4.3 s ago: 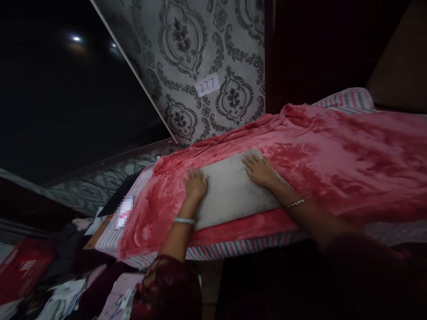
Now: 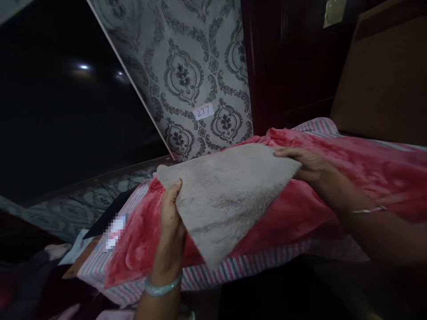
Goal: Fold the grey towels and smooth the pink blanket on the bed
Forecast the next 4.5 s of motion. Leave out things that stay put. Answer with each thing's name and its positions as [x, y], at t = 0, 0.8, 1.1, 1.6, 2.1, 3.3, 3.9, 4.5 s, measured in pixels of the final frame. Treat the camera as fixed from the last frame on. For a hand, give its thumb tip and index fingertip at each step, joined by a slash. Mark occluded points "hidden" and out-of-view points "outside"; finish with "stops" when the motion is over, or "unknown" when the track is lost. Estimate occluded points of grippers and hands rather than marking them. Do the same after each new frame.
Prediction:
folded grey towel: hidden [231, 210] [231, 212] [227, 204] stops

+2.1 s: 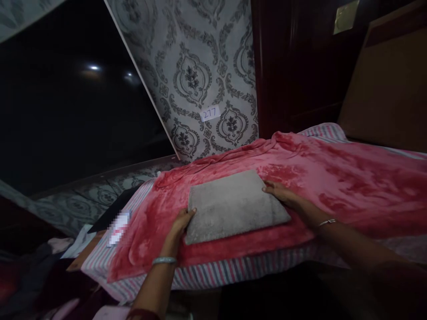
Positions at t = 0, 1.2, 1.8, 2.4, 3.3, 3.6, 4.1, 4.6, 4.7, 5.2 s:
left hand: [195, 210]/[192, 211] [210, 203]/[207, 193] [210, 202]/[205, 193] [199, 220]/[197, 207] [199, 217]/[197, 208] [206, 219]/[205, 208] [207, 220]/[204, 209] [200, 195]/[197, 188] stops
right hand: [262, 192]/[258, 184] [249, 185]/[248, 176] [263, 210]/[261, 197] [204, 207]/[199, 195] [250, 183]/[253, 174] [213, 225]/[209, 212] [273, 213]/[270, 199] [224, 190]/[222, 181] [210, 192]/[209, 184] [241, 181]/[242, 175]

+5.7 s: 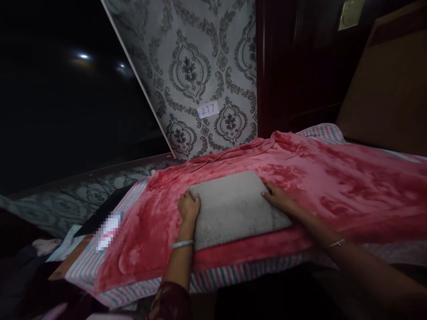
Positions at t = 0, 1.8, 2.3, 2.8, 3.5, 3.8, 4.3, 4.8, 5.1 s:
left hand: [195, 195]/[187, 191] [190, 197]/[192, 204] [218, 192]/[215, 182] [223, 195]/[218, 185] [196, 201]/[195, 192] [198, 203]/[197, 194] [198, 201]/[195, 193] [212, 216]/[210, 204] [213, 216]/[210, 204]
right hand: [262, 192]/[258, 182] [256, 178]/[254, 182] [233, 187]/[230, 176] [233, 190]/[233, 180] [222, 192]/[220, 182] [207, 202]/[206, 191] [254, 190]/[253, 181] [248, 210]/[247, 197] [270, 209]/[266, 197]

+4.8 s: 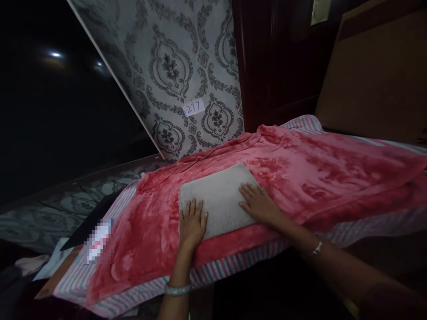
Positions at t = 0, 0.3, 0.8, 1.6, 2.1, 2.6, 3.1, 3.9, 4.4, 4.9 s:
folded grey towel: [219, 200] [219, 200] [219, 200] [219, 200] [219, 200] [219, 200] [219, 200] [219, 210] [233, 199] [225, 170]
left hand: [204, 214]/[201, 202] [205, 214]/[201, 202] [201, 215]/[199, 205] [197, 234]/[197, 218] [195, 231]/[195, 217] [201, 235]/[196, 217] [182, 243]/[193, 221] [229, 236]/[236, 215] [210, 212]/[217, 204] [157, 139]/[161, 136]
right hand: [238, 204]/[237, 192] [258, 201]/[254, 190] [251, 196]/[248, 186] [196, 199]/[191, 190] [224, 183]/[221, 175] [261, 199]/[254, 181] [274, 210]/[255, 199] [272, 211]/[261, 203] [266, 202]/[266, 183] [267, 166]/[257, 157]

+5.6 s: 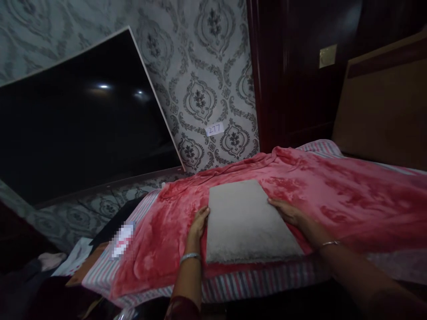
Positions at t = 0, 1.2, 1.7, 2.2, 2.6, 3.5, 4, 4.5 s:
folded grey towel: [244, 220] [239, 208] [285, 206] [405, 201] hidden hidden hidden hidden
right hand: [266, 201]/[259, 201] [270, 198]/[262, 187] unknown

